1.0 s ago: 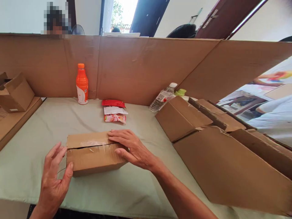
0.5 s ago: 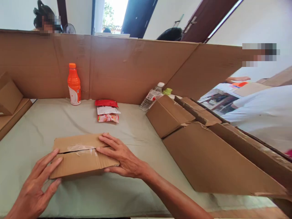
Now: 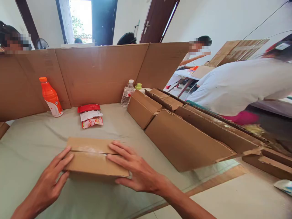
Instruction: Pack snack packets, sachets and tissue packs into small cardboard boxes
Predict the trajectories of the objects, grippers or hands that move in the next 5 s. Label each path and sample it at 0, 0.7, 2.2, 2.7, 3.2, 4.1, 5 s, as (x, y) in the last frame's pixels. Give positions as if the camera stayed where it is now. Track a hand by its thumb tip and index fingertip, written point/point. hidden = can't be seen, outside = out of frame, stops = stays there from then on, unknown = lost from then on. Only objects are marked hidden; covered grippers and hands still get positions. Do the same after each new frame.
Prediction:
closed taped cardboard box: (95, 159) (129, 111) (126, 117) stops
open small cardboard box: hidden hidden outside (38, 194) (48, 181) (33, 189) (53, 177)
right hand: (117, 181)/(107, 158) (128, 116)/(135, 111) (84, 175)/(78, 166) (92, 163)/(90, 159) (96, 167)/(89, 163) (72, 158)/(77, 155) (98, 139)/(94, 139)

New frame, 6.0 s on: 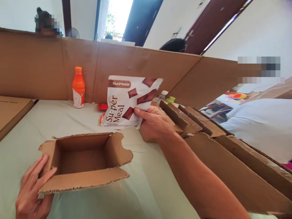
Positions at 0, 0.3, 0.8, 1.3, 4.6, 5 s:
open small cardboard box: (84, 160) (86, 162) (87, 166) (88, 165) (89, 166) (90, 162)
white Super Meal pouch: (129, 102) (88, 156) (82, 173) (98, 171) hidden hidden
pink snack packet: (102, 120) (102, 120) (102, 120) (110, 120) (96, 166) (96, 166)
red snack packet: (104, 107) (104, 107) (104, 107) (104, 107) (83, 154) (78, 156)
left hand: (51, 179)/(58, 168) (49, 183)/(57, 173) (60, 193)/(77, 177) (58, 186)/(80, 175) (70, 198)/(95, 173) unknown
right hand: (134, 109)/(128, 108) (102, 153)/(101, 164) (86, 178)/(94, 182) (114, 122)/(112, 116) (102, 152)/(97, 152) (91, 155)/(91, 153)

